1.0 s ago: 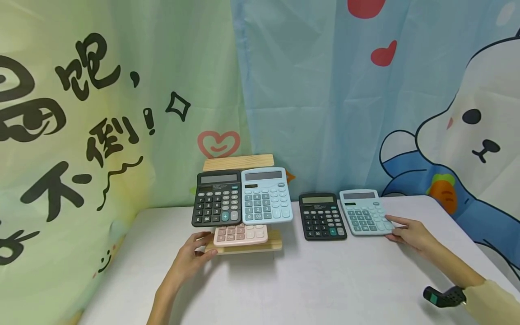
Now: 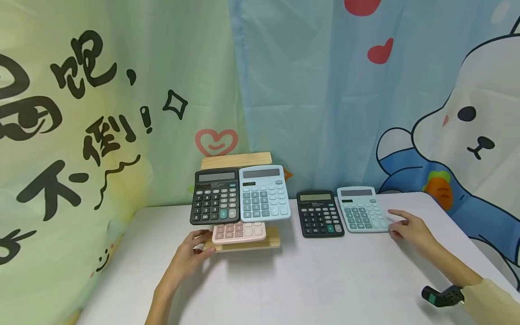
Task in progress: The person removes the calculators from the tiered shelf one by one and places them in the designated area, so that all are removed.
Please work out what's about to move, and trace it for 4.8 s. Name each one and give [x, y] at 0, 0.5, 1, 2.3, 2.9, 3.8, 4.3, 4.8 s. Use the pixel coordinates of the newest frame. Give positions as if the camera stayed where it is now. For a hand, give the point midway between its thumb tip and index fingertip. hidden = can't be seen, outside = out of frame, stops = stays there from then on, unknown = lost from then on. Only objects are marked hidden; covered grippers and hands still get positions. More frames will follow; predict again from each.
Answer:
right hand: [393, 217] [379, 211] [352, 219] [316, 218] [293, 207] [289, 202] stops

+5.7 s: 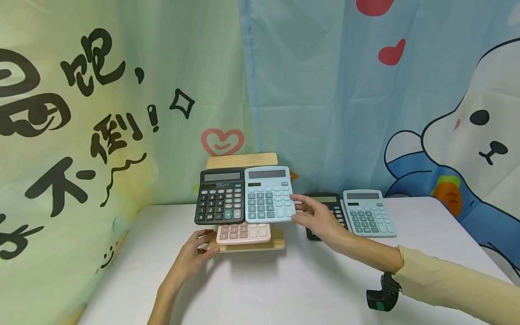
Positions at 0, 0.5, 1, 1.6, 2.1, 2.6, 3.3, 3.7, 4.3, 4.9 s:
light blue calculator: [270, 194] [270, 194] [269, 194] [270, 194] [270, 193] [272, 194] [277, 193] [281, 192] [291, 191] [306, 191]
right hand: [297, 205] [296, 205] [297, 204] [298, 203] [299, 202] [302, 203] [306, 203] [311, 202] [320, 201] [335, 202]

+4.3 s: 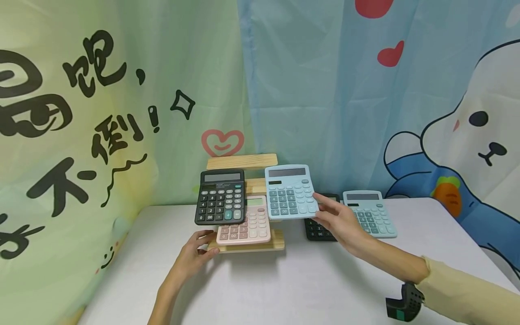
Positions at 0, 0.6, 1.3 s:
light blue calculator: [291, 191] [306, 192] [333, 193]
right hand: [320, 201] [335, 202] [359, 204]

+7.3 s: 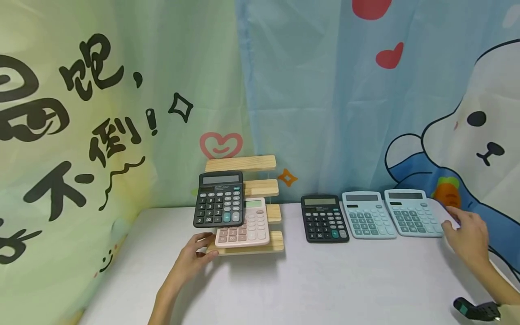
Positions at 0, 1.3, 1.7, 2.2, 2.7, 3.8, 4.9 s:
right hand: [444, 211] [379, 214] [357, 221] [322, 234] [290, 231] [251, 208] [243, 210]

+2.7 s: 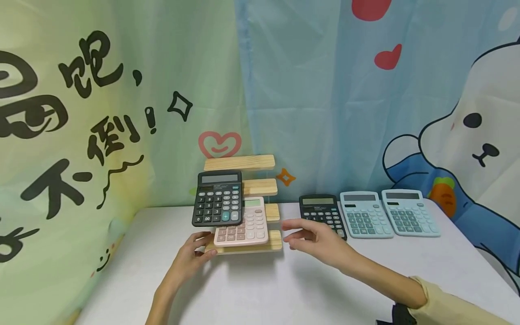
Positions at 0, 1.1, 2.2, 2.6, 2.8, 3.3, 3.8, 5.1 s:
black calculator: [218, 198] [218, 198] [218, 198] [219, 198] [219, 198] [219, 196] [220, 194] [232, 192]
right hand: [289, 230] [250, 207] [242, 209] [242, 209] [242, 209] [243, 205] [244, 201] [260, 199]

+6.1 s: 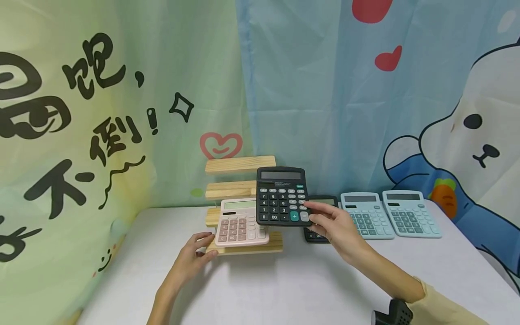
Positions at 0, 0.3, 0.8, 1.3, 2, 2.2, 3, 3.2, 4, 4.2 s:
black calculator: [283, 196] [298, 205] [317, 221] [329, 238] [335, 260] [335, 261] [335, 263] stops
right hand: [312, 208] [328, 215] [345, 232] [356, 248] [363, 268] [363, 270] [362, 274] [361, 276] stops

